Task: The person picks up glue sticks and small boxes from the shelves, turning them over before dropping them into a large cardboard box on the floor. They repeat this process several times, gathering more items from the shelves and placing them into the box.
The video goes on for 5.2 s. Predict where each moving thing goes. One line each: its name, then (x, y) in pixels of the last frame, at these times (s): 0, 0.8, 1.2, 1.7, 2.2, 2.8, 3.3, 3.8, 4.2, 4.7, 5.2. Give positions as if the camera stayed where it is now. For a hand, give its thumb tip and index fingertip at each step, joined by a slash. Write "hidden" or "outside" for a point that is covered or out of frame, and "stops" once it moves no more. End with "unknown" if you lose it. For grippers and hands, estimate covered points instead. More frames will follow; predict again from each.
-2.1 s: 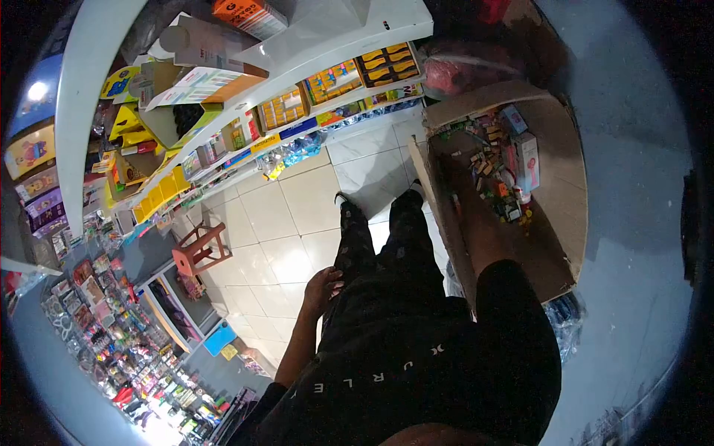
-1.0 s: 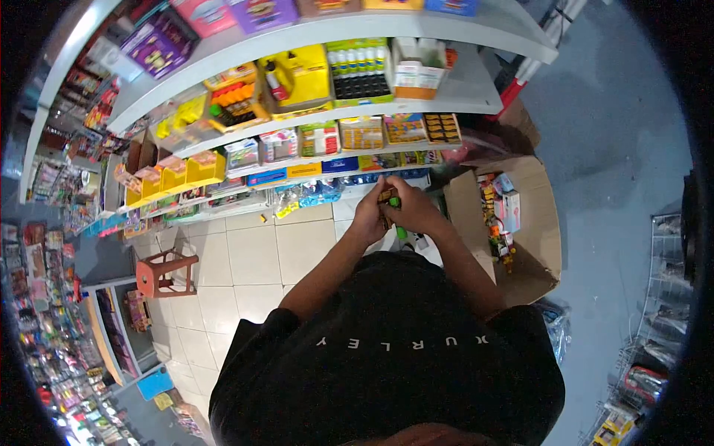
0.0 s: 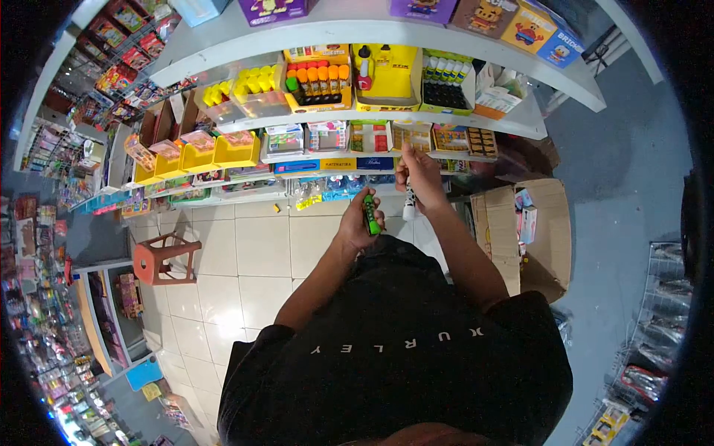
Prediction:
white-capped glue stick: (409, 205) (398, 171) (393, 155) (355, 153) (302, 93) (294, 97) stops
green glue stick: (370, 215) (373, 161) (380, 161) (339, 164) hidden hidden (285, 138) (293, 145) (312, 128) (314, 102) (304, 83)
small black and yellow eraser box: hidden hidden hidden hidden (274, 143) (271, 136) (282, 140) (294, 144) (304, 148) (299, 154) (294, 157)
left hand: (365, 187)/(373, 195) (410, 144)/(393, 157) (405, 129)/(400, 147) (343, 121)/(350, 137) (293, 134)/(298, 128) (288, 131)/(287, 116) (298, 126)/(299, 117) (269, 112)/(296, 109) (279, 112)/(303, 108) (291, 109)/(305, 123) (280, 116)/(293, 112)
right hand: (407, 144)/(403, 166) (412, 173)/(411, 164) (398, 158)/(402, 145) (359, 145)/(364, 138) (297, 85)/(304, 81) (286, 91)/(288, 86) (294, 92)/(291, 89) (293, 142)/(301, 130) (316, 134)/(320, 126) (323, 87)/(322, 79) (304, 76)/(307, 69)

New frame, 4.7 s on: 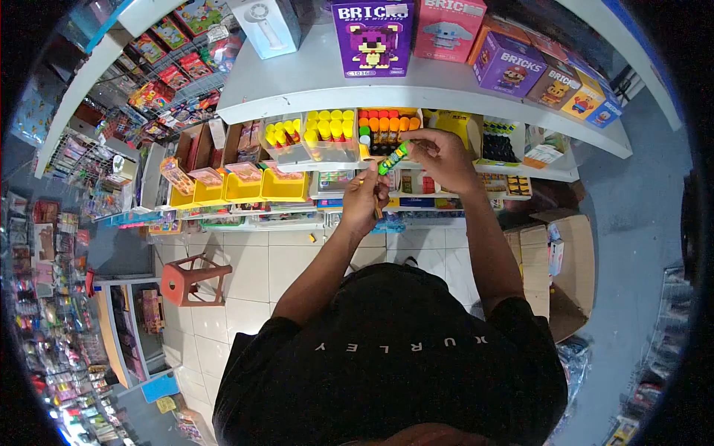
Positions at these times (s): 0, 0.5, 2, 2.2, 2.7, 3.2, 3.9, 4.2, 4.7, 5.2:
green glue stick: (394, 158) (381, 136) stops
small black and yellow eraser box: (377, 209) (367, 208) (381, 198) (400, 220) (487, 243) (522, 194) (519, 189) stops
small yellow eraser box: hidden hidden hidden (387, 198) (429, 232) (465, 259) hidden hidden hidden hidden
left hand: (370, 163)/(382, 177) (355, 167)/(364, 162) (359, 170)/(377, 181) (378, 183)/(390, 195) (426, 218)/(430, 232) (459, 244)/(464, 255) (457, 255)/(463, 263) (458, 256)/(463, 265) (454, 257)/(460, 266) (453, 260)/(457, 270)
right hand: (409, 148)/(404, 137) (385, 131)/(386, 123) (384, 215)/(390, 209) (404, 234)/(406, 225) (487, 247)/(488, 245) (524, 195)/(524, 191) (522, 190)/(521, 185) (523, 194)/(520, 183) (522, 186)/(521, 180) (519, 187)/(515, 178)

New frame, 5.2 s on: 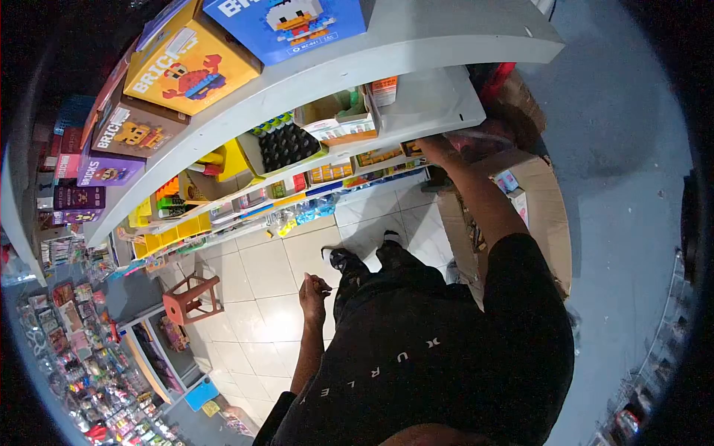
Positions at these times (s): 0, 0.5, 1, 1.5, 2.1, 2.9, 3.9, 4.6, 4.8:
right hand: (422, 143)/(415, 131) (424, 151)/(420, 141) (416, 151)/(409, 138) (426, 144)/(424, 136) (409, 143)/(407, 128) (404, 147)/(404, 137) (418, 146)/(414, 130) (422, 140)/(426, 126) (424, 145)/(422, 132)

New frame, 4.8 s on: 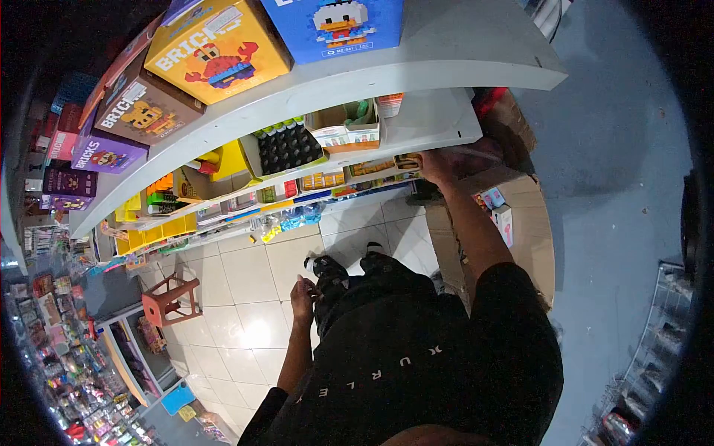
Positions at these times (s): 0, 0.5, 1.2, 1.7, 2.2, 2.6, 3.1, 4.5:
small yellow eraser box: hidden hidden hidden (317, 277) (349, 234) (336, 262) (360, 198) (372, 169)
left hand: (298, 277)/(311, 285) (300, 280)/(315, 287) (301, 283)/(315, 291) (305, 268)/(320, 274) (323, 214)/(359, 218) (320, 238)/(352, 242) (270, 232)/(302, 228) (268, 263)/(282, 261)
right hand: (417, 158)/(417, 146) (413, 156)/(407, 148) (413, 164)/(407, 157) (410, 169)/(409, 159) (384, 215)/(385, 202) (339, 269)/(338, 259) (357, 193)/(358, 198) (369, 171)/(374, 167)

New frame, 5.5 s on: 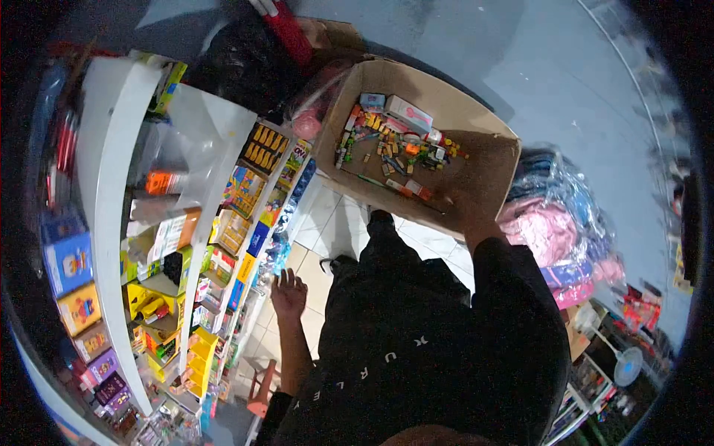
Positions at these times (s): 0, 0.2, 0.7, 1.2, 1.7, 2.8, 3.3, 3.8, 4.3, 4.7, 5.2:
handful of small yellow and black erasers: (393, 156) (393, 156) (393, 156) (388, 151) (387, 151) (389, 152) (322, 296) (331, 352) (337, 374) (325, 362) (290, 355)
small white and orange eraser: hidden hidden hidden hidden hidden hidden hidden (314, 374) (320, 391) (276, 386) (244, 318)
left hand: (274, 276)/(282, 271) (299, 287)/(308, 282) (307, 291)/(316, 288) (313, 293)/(323, 291) (316, 297)/(326, 294) (319, 268)/(327, 262) (295, 288)/(316, 276) (306, 367)/(316, 358) (312, 390)/(316, 384) (299, 376)/(306, 370) (263, 363)/(264, 359)
right hand: (436, 189)/(434, 187) (415, 189)/(413, 188) (382, 173)/(380, 167) (385, 176)/(378, 153) (376, 165)/(376, 148) (378, 159)/(381, 143) (321, 333)/(308, 315) (321, 379)/(308, 369) (324, 393)/(317, 390) (278, 389)/(274, 383) (245, 320)/(243, 315)

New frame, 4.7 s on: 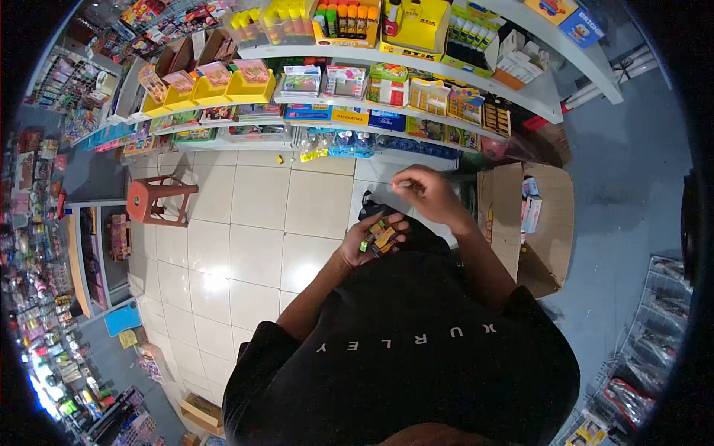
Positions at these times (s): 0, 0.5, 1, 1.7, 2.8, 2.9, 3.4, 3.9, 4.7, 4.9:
handful of small yellow and black erasers: (379, 236) (358, 184) (292, 169) (239, 162) stops
small white and orange eraser: (399, 185) (388, 127) (341, 86) hidden hidden hidden hidden hidden hidden hidden
left hand: (379, 212)/(401, 217) (354, 161)/(371, 160) (285, 151)/(298, 145) (235, 149)/(244, 141) (230, 145)/(238, 137) (229, 145)/(237, 138) (228, 145)/(236, 139) (231, 142)/(239, 136) stops
right hand: (399, 190)/(397, 181) (390, 128)/(387, 125) (342, 84)/(343, 86) (338, 75)/(354, 74) (349, 67)/(353, 71) (349, 67)/(353, 71) (348, 68)/(352, 72) (340, 83)/(349, 77) stops

